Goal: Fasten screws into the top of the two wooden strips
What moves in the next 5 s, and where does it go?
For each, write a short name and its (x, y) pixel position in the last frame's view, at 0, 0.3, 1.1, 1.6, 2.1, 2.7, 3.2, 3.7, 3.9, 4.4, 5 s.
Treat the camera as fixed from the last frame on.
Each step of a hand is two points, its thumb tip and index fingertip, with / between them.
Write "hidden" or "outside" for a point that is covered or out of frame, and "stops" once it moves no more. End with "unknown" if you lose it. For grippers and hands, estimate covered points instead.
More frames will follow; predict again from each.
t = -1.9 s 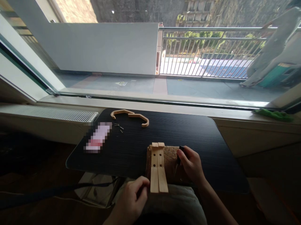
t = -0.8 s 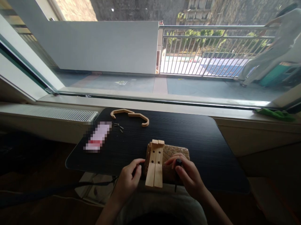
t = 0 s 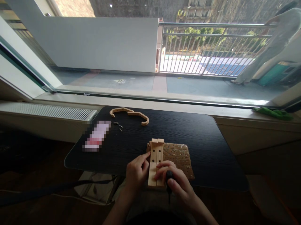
black-handled screwdriver: (169, 179) (170, 178) (171, 177) (171, 177) (168, 170) (182, 162) (180, 155) (179, 157) stops
small metal screw: hidden hidden hidden hidden hidden hidden hidden (145, 158) (144, 157) (154, 156) (158, 157)
left hand: (144, 159)/(151, 154) (144, 159)/(151, 153) (144, 159)/(151, 153) (144, 159)/(151, 153) (145, 159)/(151, 153) (143, 159)/(147, 151) (142, 155)/(144, 154) (142, 155)/(144, 154) (143, 153)/(144, 152) (152, 155)/(153, 154) (156, 155)/(158, 155)
right hand: (169, 181)/(159, 184) (169, 178)/(158, 181) (169, 177)/(158, 176) (166, 176)/(158, 176) (164, 174)/(159, 174) (179, 159)/(174, 166) (176, 153)/(174, 161) (176, 156)/(174, 162) (175, 157)/(174, 162) (175, 159)/(174, 163) (176, 159)/(175, 160)

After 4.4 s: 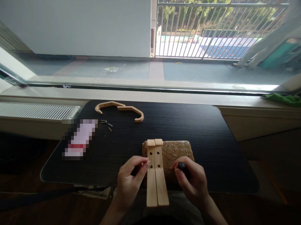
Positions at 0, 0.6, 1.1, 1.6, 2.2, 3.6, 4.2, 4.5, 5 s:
black-handled screwdriver: (181, 166) (182, 167) (181, 167) (180, 167) (180, 163) (191, 151) (180, 154) (170, 164) hidden
small metal screw: (149, 164) (154, 164) (158, 165) (160, 165) (161, 166) hidden hidden hidden hidden
left hand: (146, 163)/(148, 162) (152, 163)/(155, 162) (156, 163)/(157, 162) (158, 164)/(160, 164) (159, 166)/(162, 166) (160, 167)/(163, 168) (159, 166)/(160, 172) (161, 167)/(159, 172) (160, 166)/(158, 173)
right hand: (176, 168)/(175, 173) (177, 168)/(176, 170) (176, 167)/(176, 171) (175, 167)/(174, 171) (176, 165)/(174, 168) (200, 139)/(189, 159) (185, 144)/(176, 163) (172, 157)/(168, 175) (158, 161)/(161, 179)

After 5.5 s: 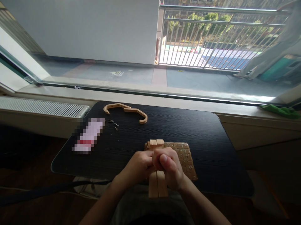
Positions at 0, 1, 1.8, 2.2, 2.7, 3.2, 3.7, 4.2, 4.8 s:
left hand: (162, 162)/(159, 169) (162, 163)/(160, 168) (160, 163)/(157, 169) (160, 163)/(159, 169) (151, 156)/(154, 158) (168, 164)/(166, 159) (169, 161)/(163, 167) (169, 163)/(163, 170) (168, 162)/(161, 170)
right hand: (161, 155)/(163, 172) (164, 154)/(165, 170) (168, 149)/(158, 151) (164, 164)/(148, 150) (173, 162)/(153, 153) (170, 160)/(158, 157) (171, 162)/(157, 152) (179, 164)/(159, 156) (175, 163)/(167, 166)

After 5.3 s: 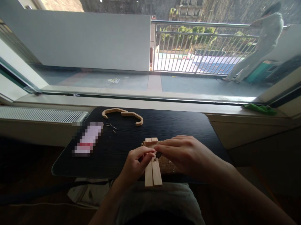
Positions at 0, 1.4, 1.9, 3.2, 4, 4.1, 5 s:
left hand: (153, 153)/(155, 155) (149, 150)/(147, 139) stops
right hand: (165, 154)/(155, 154) (161, 154)/(150, 145) (161, 162)/(146, 160) (158, 152)/(154, 142) (162, 149)/(150, 138) (162, 148)/(150, 137) (161, 150)/(149, 139)

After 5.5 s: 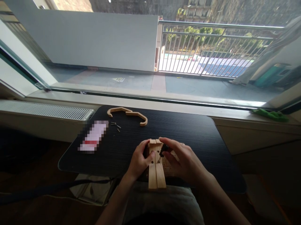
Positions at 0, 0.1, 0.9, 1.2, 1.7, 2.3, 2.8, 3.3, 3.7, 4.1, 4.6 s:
black-handled screwdriver: (163, 152) (162, 151) (164, 154) (163, 154) (163, 155) (166, 151) (167, 153) (169, 154) (167, 153) (168, 152) (165, 151)
right hand: (166, 152)/(157, 140) (165, 152)/(156, 142) (168, 154)/(158, 143) (166, 154)/(157, 143) (165, 156)/(157, 144) (166, 154)/(163, 140) (171, 155)/(163, 141) (170, 156)/(164, 144) (168, 156)/(163, 143) (165, 154)/(163, 142) (164, 153)/(158, 140)

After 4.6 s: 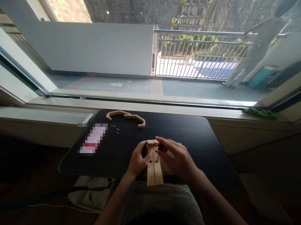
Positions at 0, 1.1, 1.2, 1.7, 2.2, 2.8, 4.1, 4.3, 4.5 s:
right hand: (160, 150)/(154, 138) (161, 148)/(155, 137) (161, 148)/(154, 137) (159, 148)/(153, 138) (162, 146)/(153, 135) (162, 144)/(154, 134) (160, 149)/(151, 141) stops

